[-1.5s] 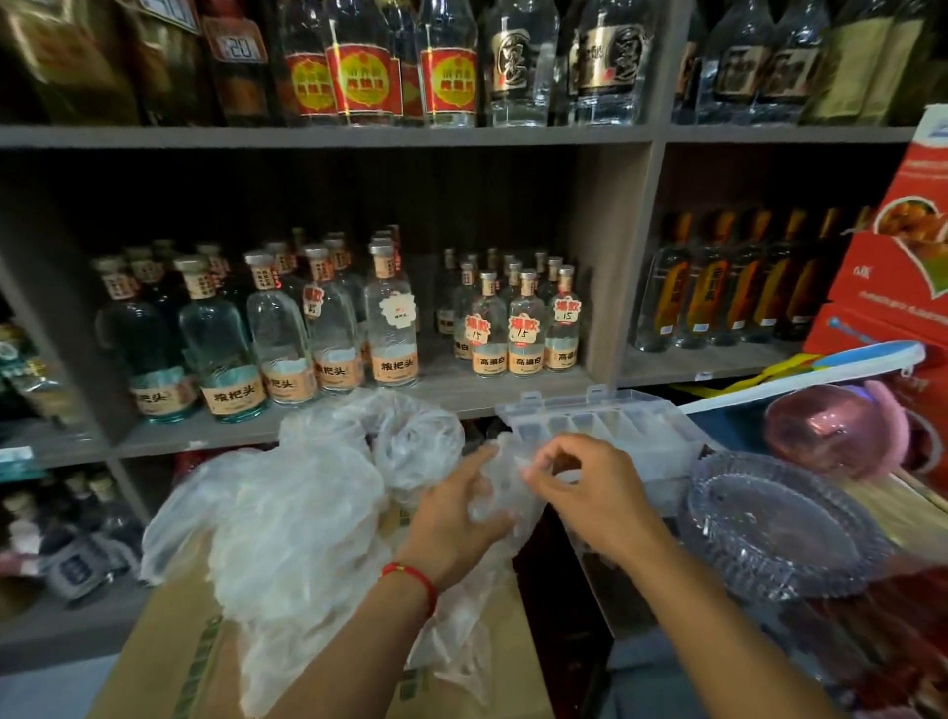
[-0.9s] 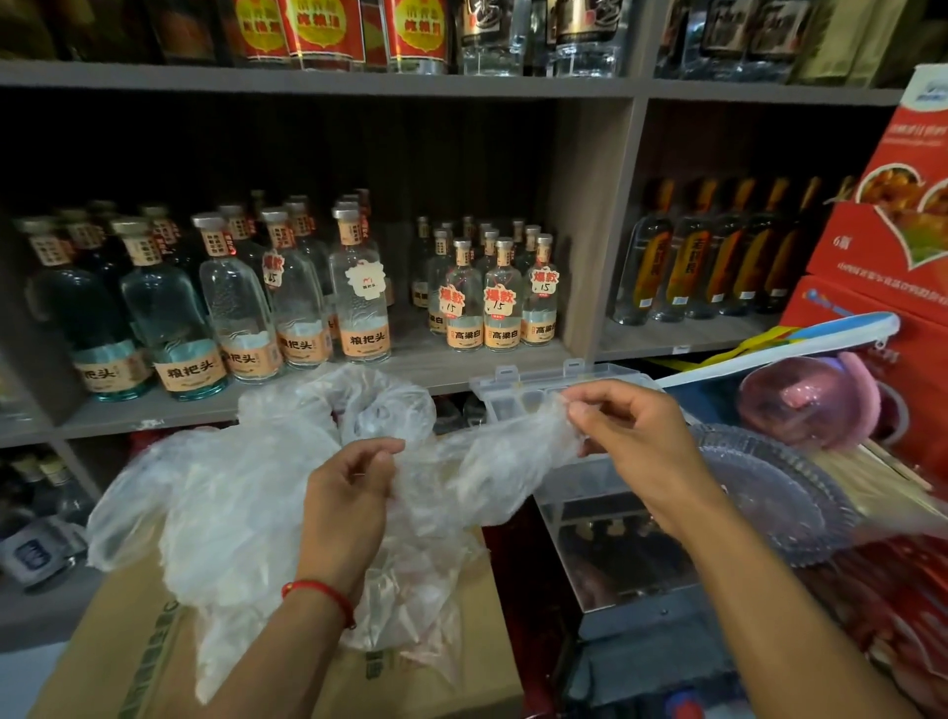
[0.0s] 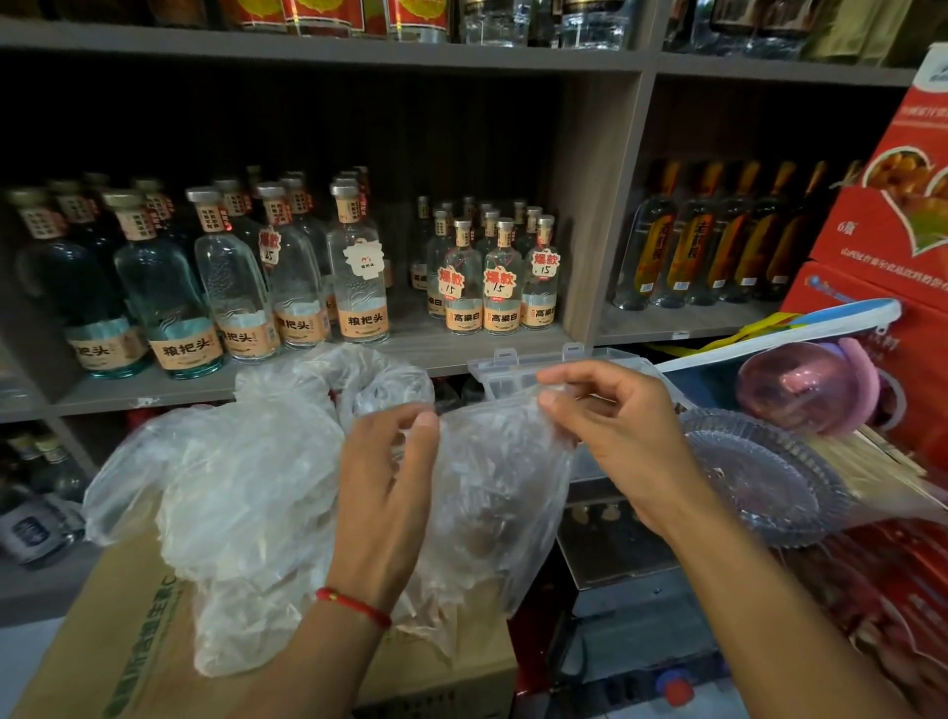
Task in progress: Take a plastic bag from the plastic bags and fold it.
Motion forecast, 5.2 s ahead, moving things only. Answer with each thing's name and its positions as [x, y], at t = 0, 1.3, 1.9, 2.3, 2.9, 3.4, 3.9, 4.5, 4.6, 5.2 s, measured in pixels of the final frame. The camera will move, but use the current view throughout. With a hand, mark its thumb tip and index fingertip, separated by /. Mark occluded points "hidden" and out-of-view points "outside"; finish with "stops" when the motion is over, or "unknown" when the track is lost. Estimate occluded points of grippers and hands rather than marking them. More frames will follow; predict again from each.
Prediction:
translucent white plastic bag: [486, 489] [455, 499] [470, 508] [462, 484] [468, 455] [477, 465] [506, 490] [474, 445] [444, 460] [472, 493]
left hand: [428, 413]/[445, 428] [426, 426]/[412, 418] [403, 433]/[400, 441] [363, 414]/[377, 421] [346, 408]/[368, 420] [319, 409]/[347, 417] [407, 471]/[411, 471] [356, 357]/[367, 363] [359, 353]/[368, 363] [451, 481]/[460, 435]
right hand: [543, 400]/[539, 376] [513, 477]/[512, 438] [580, 453]/[569, 427] [607, 435]/[580, 397] [641, 409]/[628, 385] [648, 397]/[641, 388] [662, 400]/[658, 393] [614, 366]/[639, 314] [505, 464]/[526, 353] [486, 435]/[472, 405]

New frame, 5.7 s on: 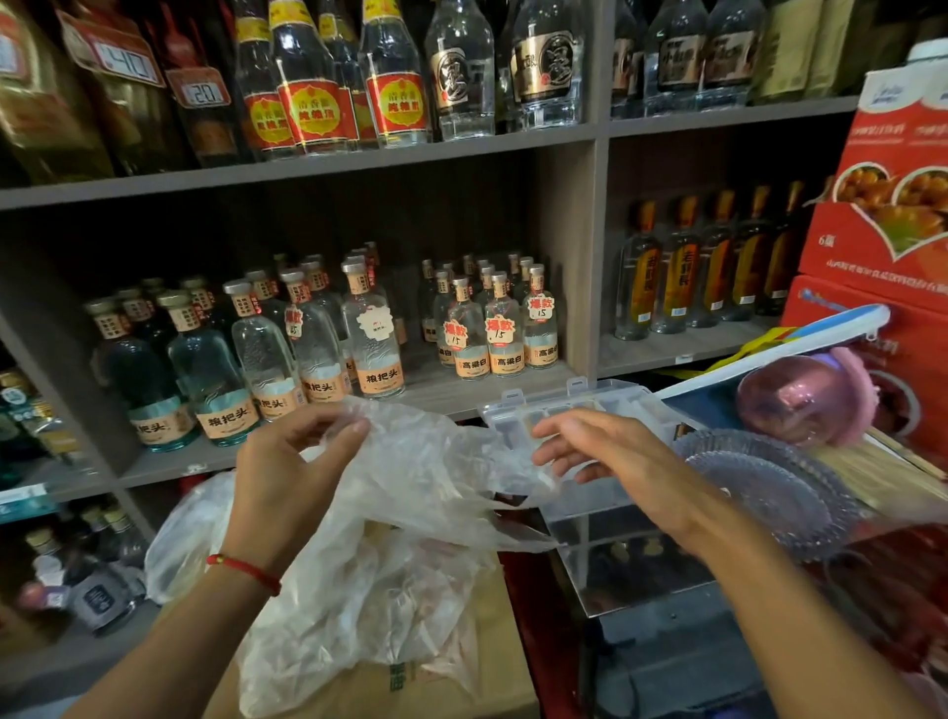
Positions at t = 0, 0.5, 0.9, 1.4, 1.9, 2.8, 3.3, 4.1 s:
translucent white plastic bag: [430, 471] [423, 466] [435, 480] [432, 467] [420, 444] [492, 405] [502, 416] [483, 460]
left hand: [364, 427]/[364, 414] [341, 425]/[336, 418] [327, 429]/[342, 434] [330, 412]/[344, 425] [304, 358]/[324, 383] [385, 355]/[422, 376] [433, 444]/[418, 408] [393, 447]/[401, 439]
right hand: [564, 416]/[531, 432] [562, 446]/[559, 427] [589, 427]/[591, 420] [594, 427]/[593, 415] [594, 411]/[586, 410] [564, 370]/[548, 388] [577, 396]/[573, 380] [551, 442]/[554, 434]

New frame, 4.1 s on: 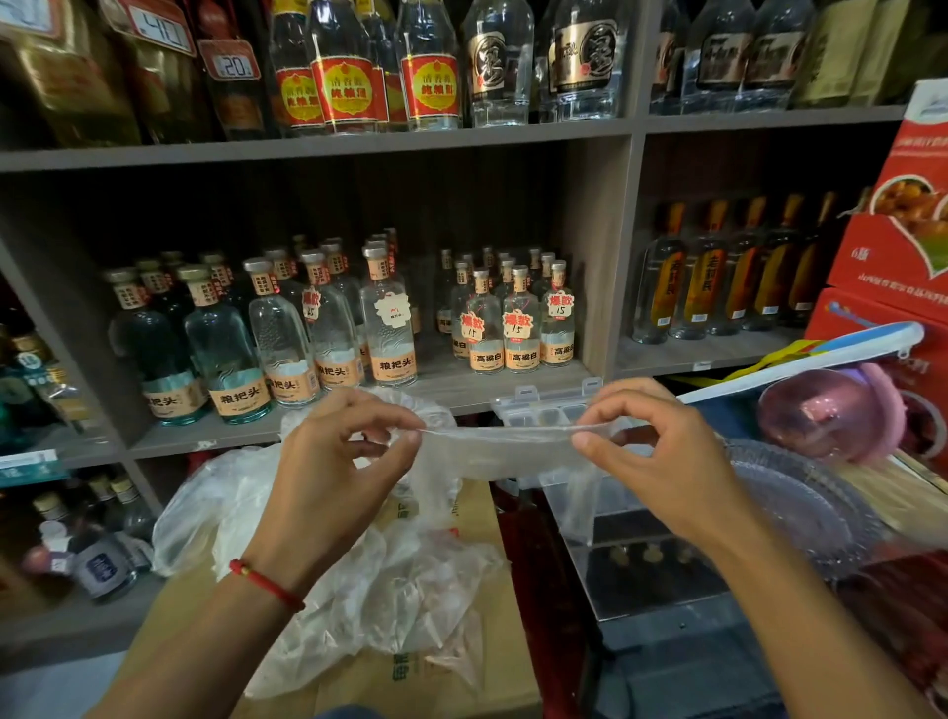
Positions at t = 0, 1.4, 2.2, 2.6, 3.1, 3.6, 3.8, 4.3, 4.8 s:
translucent white plastic bag: [504, 454] [488, 507] [507, 536] [464, 489] [469, 503] [473, 496] [474, 507] [527, 502] [523, 524]
left hand: [412, 435]/[422, 427] [401, 432]/[406, 462] [457, 483]/[471, 442] [400, 458]/[398, 429] [417, 478]/[420, 460] [416, 464]/[420, 469] [441, 470]/[437, 474] [468, 490]/[471, 492] [457, 477]/[464, 475]
right hand: [574, 440]/[578, 432] [562, 404]/[586, 466] [575, 408]/[537, 431] [514, 463]/[550, 382] [523, 470]/[515, 455] [543, 459]/[553, 457] [491, 465]/[490, 426] [524, 455]/[520, 444] [522, 441]/[514, 437]

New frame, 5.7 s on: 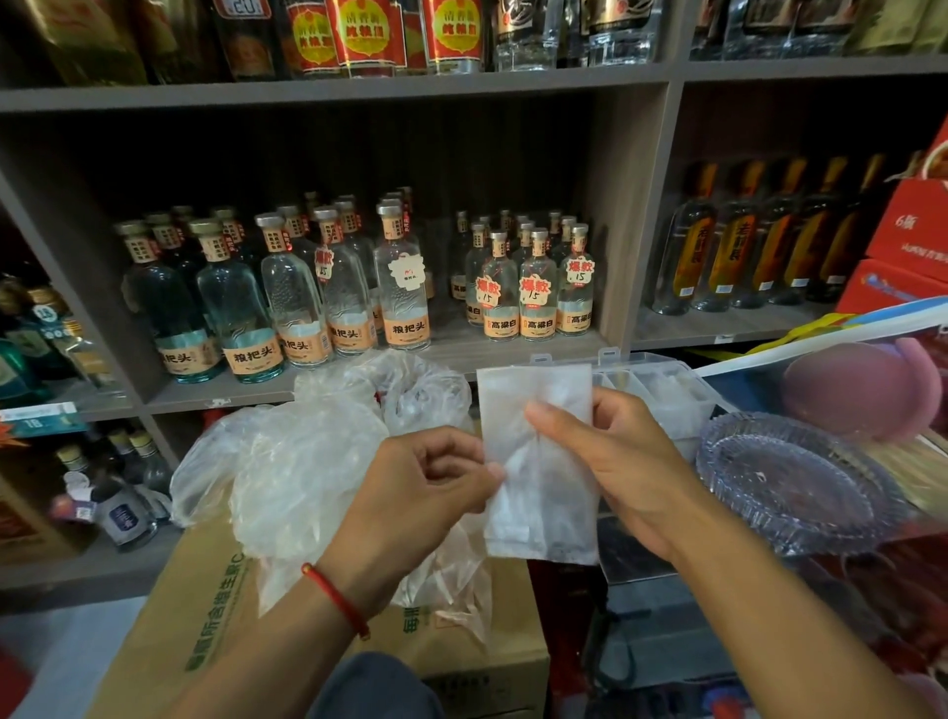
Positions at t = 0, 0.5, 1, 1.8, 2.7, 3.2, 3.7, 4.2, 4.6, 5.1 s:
translucent white plastic bag: [538, 463] [533, 459] [527, 477] [522, 448] [569, 437] [537, 440] [522, 452] [532, 455] [542, 461] [554, 447]
left hand: [499, 473]/[489, 473] [487, 458]/[490, 463] [472, 451]/[489, 436] [503, 464]/[515, 458] [529, 402]/[537, 440] [493, 407]/[502, 448] [485, 419]/[508, 438] [488, 424]/[508, 451] [500, 425]/[519, 454] [510, 440]/[529, 463]
right hand: [526, 406]/[521, 403] [499, 456]/[501, 435] [551, 434]/[527, 422] [509, 453]/[515, 401] [541, 395]/[540, 411] [564, 373]/[553, 422] [529, 402]/[535, 431] [512, 412]/[516, 434] [516, 423]/[519, 423] [549, 410]/[545, 411]

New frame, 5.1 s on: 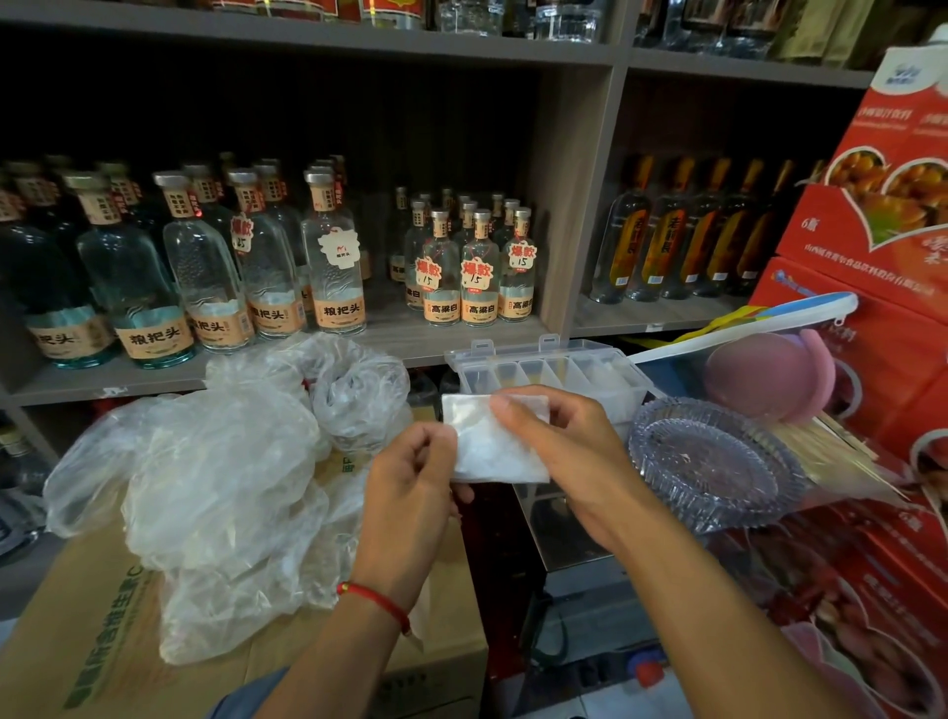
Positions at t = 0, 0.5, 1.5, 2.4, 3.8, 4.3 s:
translucent white plastic bag: [495, 437] [497, 440] [506, 448] [498, 442] [571, 447] [612, 417]
left hand: [449, 430]/[469, 454] [452, 432]/[472, 462] [542, 460]/[551, 453] [463, 426]/[496, 454] [525, 419]/[531, 459] [578, 380]/[579, 417]
right hand: [490, 399]/[486, 399] [525, 395]/[499, 399] [502, 420]/[501, 394] [498, 399]/[496, 426] [592, 445]/[595, 422] [630, 429]/[624, 417]

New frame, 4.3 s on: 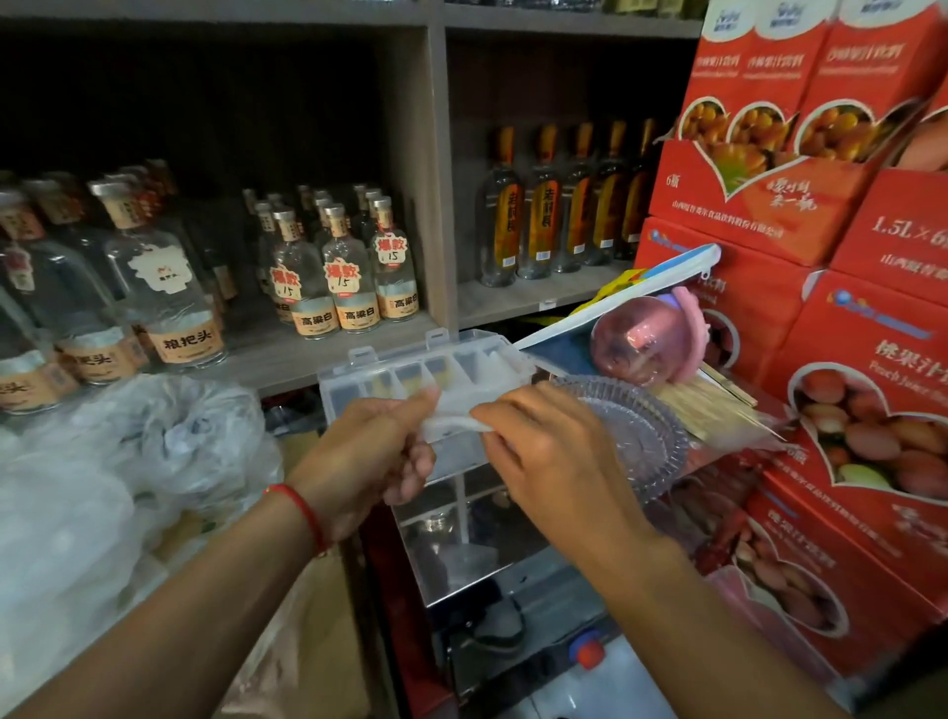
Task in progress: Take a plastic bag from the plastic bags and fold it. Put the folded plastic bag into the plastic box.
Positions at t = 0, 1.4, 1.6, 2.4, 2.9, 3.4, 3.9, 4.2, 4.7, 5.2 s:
translucent white plastic bag: [456, 426] [510, 356] [505, 350] [505, 357] [503, 357] [504, 352] [482, 370] stops
crumpled clear plastic bag: hidden hidden hidden hidden hidden hidden [236, 594] [250, 619] [293, 572] [290, 546]
left hand: [434, 385]/[443, 425] [499, 348]/[510, 344] [496, 342]/[511, 331] [474, 349]/[501, 340] [475, 346]/[494, 346] [482, 338]/[496, 337] [164, 532]/[197, 496] [232, 629]/[222, 523] [183, 470]/[218, 478] [244, 518]/[248, 463]
right hand: [496, 429]/[487, 417] [518, 351]/[523, 346] [525, 356]/[524, 358] [521, 364]/[519, 356] [516, 367]/[510, 367] [521, 364]/[516, 359] [234, 586]/[246, 541] [264, 570]/[254, 553] [316, 466]/[295, 461] [275, 473]/[279, 434]

